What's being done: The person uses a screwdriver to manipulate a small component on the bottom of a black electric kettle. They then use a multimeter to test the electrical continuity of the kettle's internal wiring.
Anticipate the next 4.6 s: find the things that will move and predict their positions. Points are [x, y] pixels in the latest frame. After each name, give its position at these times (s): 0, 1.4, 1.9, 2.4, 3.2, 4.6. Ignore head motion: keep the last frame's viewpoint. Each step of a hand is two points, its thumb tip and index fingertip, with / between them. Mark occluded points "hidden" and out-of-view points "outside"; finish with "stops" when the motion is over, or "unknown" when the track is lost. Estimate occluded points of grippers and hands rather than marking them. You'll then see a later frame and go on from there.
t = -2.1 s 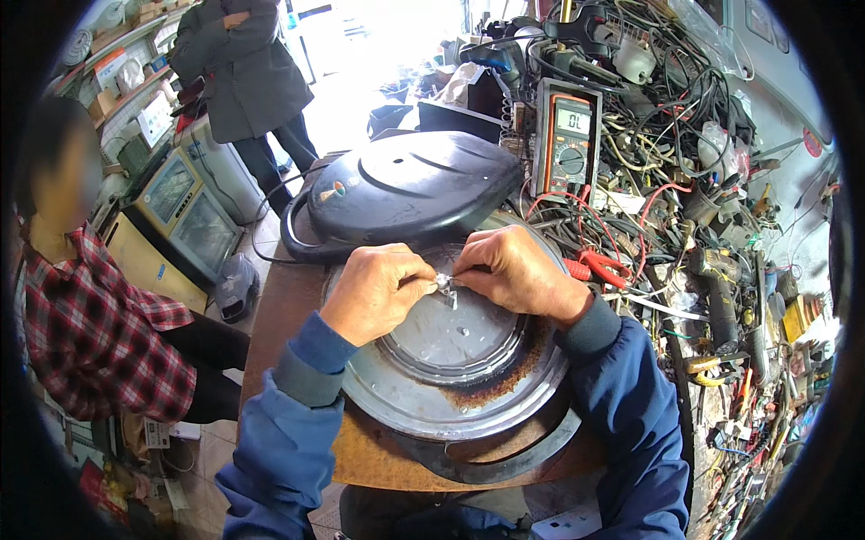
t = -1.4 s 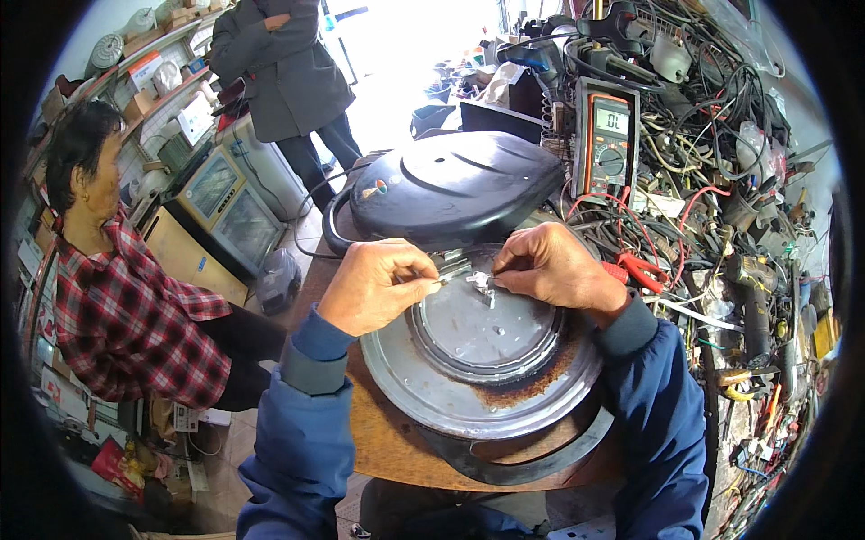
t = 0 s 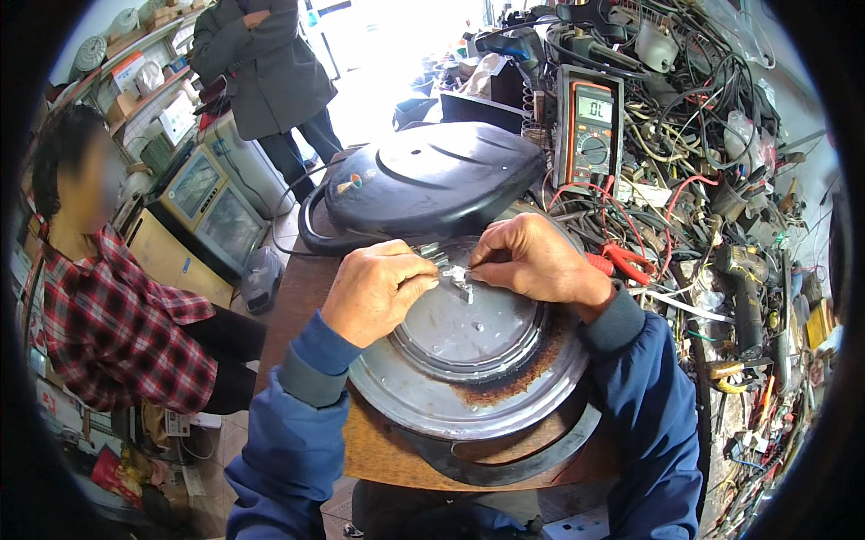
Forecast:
left hand: [431, 280]/[432, 269] [432, 274]/[429, 268] [434, 279]/[431, 273] [436, 278]/[433, 273] [342, 211]/[338, 209] [310, 217]/[301, 222]
right hand: [481, 276]/[473, 266] [481, 276]/[477, 266] [481, 277]/[476, 267] [482, 276]/[478, 269] [481, 272]/[479, 267] [470, 239]/[492, 270]

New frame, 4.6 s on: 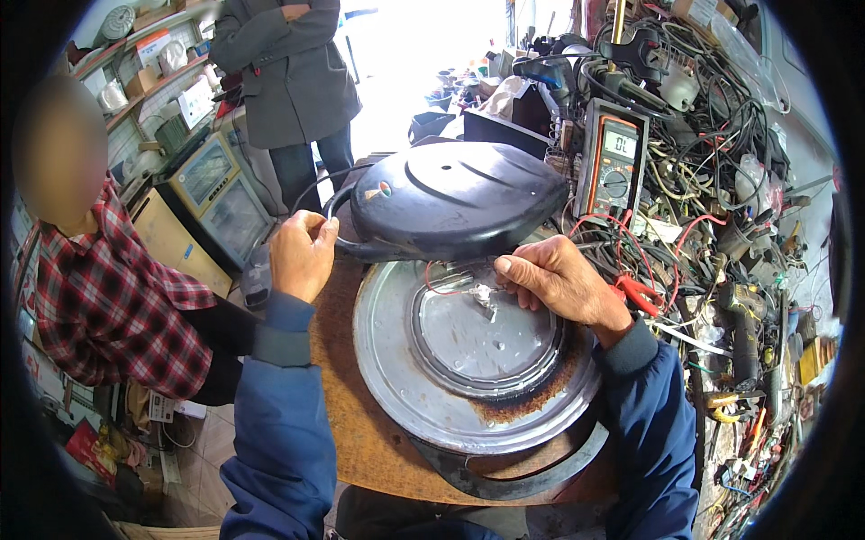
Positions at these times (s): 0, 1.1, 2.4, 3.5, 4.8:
black appliance lid with handle: [457, 197] [457, 197] [457, 197] [464, 197] [431, 209]
appliance body with round metal heating plate: [480, 344] [480, 344] [480, 344] [480, 344] [446, 334]
black multimeter probe: hidden hidden [601, 318] [609, 348] hidden
left hand: [332, 220]/[322, 224] [329, 225]/[315, 223] [327, 250]/[324, 229] [326, 224]/[341, 228] [286, 247]/[305, 247]
right hand: [497, 259]/[512, 292] [554, 198]/[530, 235] [637, 278]/[635, 276] [619, 344]/[617, 324] [549, 385]/[578, 359]

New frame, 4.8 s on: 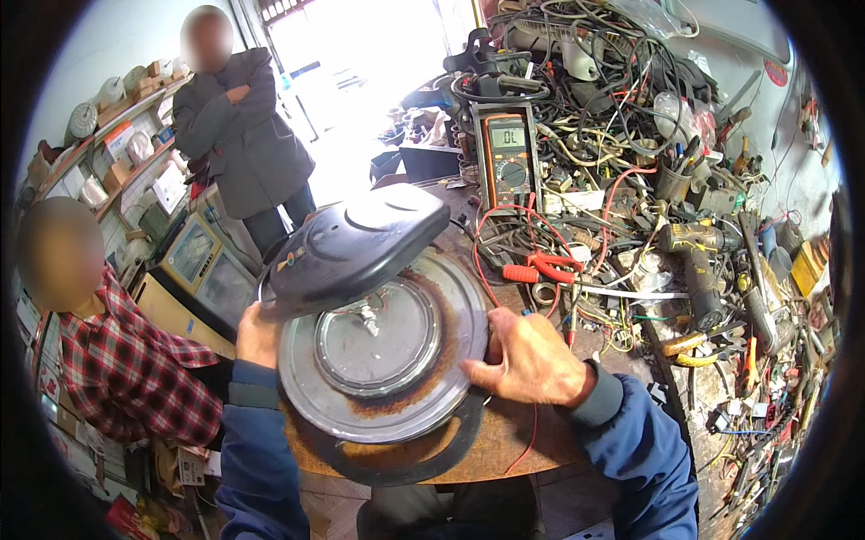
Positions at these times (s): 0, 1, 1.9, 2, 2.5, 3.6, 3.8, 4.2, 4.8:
black appliance lid with handle: [358, 243] [324, 252] [363, 240] [351, 242] [337, 244] [337, 328] [345, 334] [346, 330] [335, 341]
appliance body with round metal heating plate: [381, 340] [334, 354] [362, 360] [362, 360] [362, 360] [362, 360] [362, 360] [362, 360] [350, 452]
left hand: [258, 300]/[273, 297] [228, 286]/[253, 284] [255, 271]/[266, 272] [256, 266]/[268, 268] [250, 269]/[265, 266] [254, 451]/[284, 444] [275, 473]/[300, 480] [233, 454]/[250, 455] [237, 314]/[266, 315]
right hand: [466, 365]/[499, 339] [442, 402]/[429, 345] [432, 242]/[443, 244] [432, 229]/[437, 242] [420, 213]/[436, 230] [420, 236]/[419, 231] [418, 236]/[418, 229] [424, 247]/[439, 256] [395, 362]/[438, 369]

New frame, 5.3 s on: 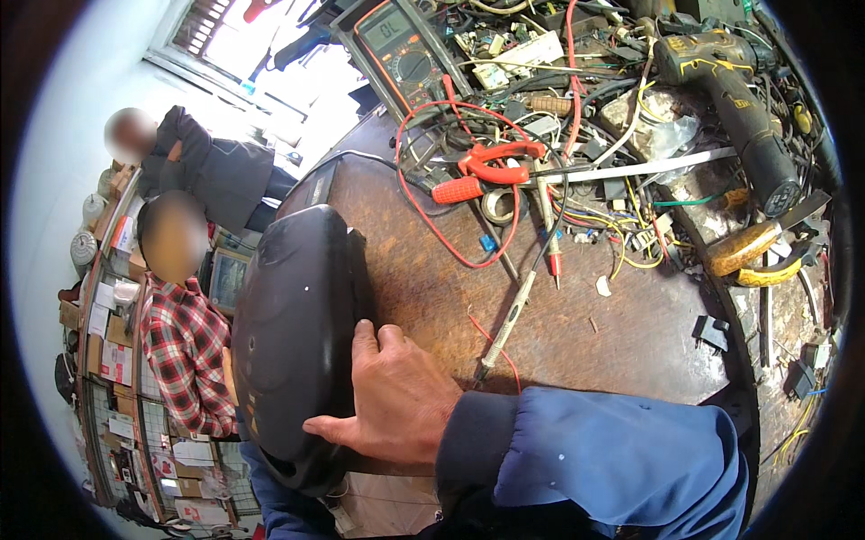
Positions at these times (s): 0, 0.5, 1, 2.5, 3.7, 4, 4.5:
black appliance lid with handle: [291, 337] [316, 323] [335, 313] [306, 330] stops
appliance body with round metal heating plate: [367, 428] [377, 428] [388, 427] [297, 466] stops
power plug with black cord: hidden hidden hidden [439, 138] [219, 300] [198, 362] [162, 384]
right hand: [311, 413]/[374, 335] [371, 269]/[411, 257] [532, 250]/[575, 238] [438, 152]/[444, 135] [168, 233]/[191, 246] [149, 258]/[199, 276] [538, 193]/[579, 191]

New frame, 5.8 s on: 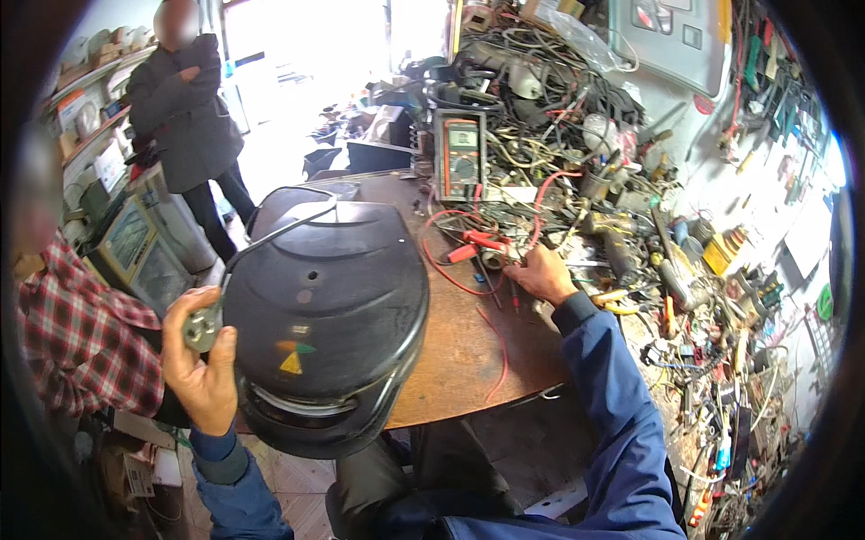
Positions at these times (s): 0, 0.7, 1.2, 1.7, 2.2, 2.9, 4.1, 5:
power plug with black cord: [201, 328] [236, 327] [269, 323] [272, 321] [263, 318] [266, 321] [248, 321] [244, 320]
black multimeter probe: [487, 279] [562, 230] [446, 280] [470, 309] [477, 291] [298, 281] [284, 285] [266, 292]
red multimeter probe: [514, 286] [571, 212] [445, 269] [481, 300] [479, 274] [278, 273] [282, 275] [266, 285]
left hand: [222, 328]/[197, 292] [256, 334]/[238, 296] [284, 334]/[273, 304] [285, 330]/[276, 297] [281, 323]/[270, 295] [286, 330]/[262, 300] [254, 318]/[245, 304] [246, 320]/[230, 309]
right hand: [507, 271]/[528, 269] [573, 184]/[566, 196] [449, 285]/[451, 292] [466, 315]/[470, 312] [480, 280]/[478, 288] [285, 267]/[283, 286] [430, 219]/[428, 234] [388, 210]/[372, 236]

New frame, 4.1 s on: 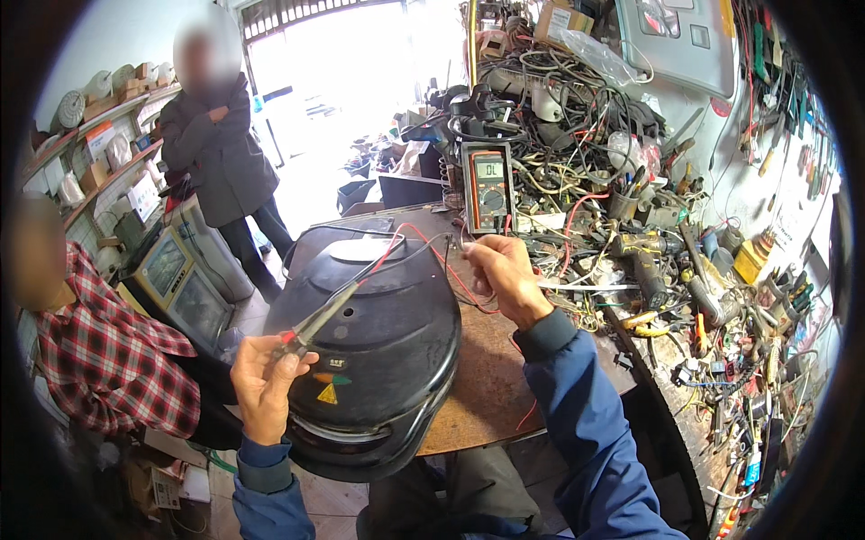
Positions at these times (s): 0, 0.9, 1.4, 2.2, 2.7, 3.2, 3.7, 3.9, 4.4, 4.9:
right hand: [455, 256]/[455, 270] [416, 247]/[402, 272] [416, 250]/[404, 273] [418, 251]/[408, 267] [418, 252]/[411, 275] stops

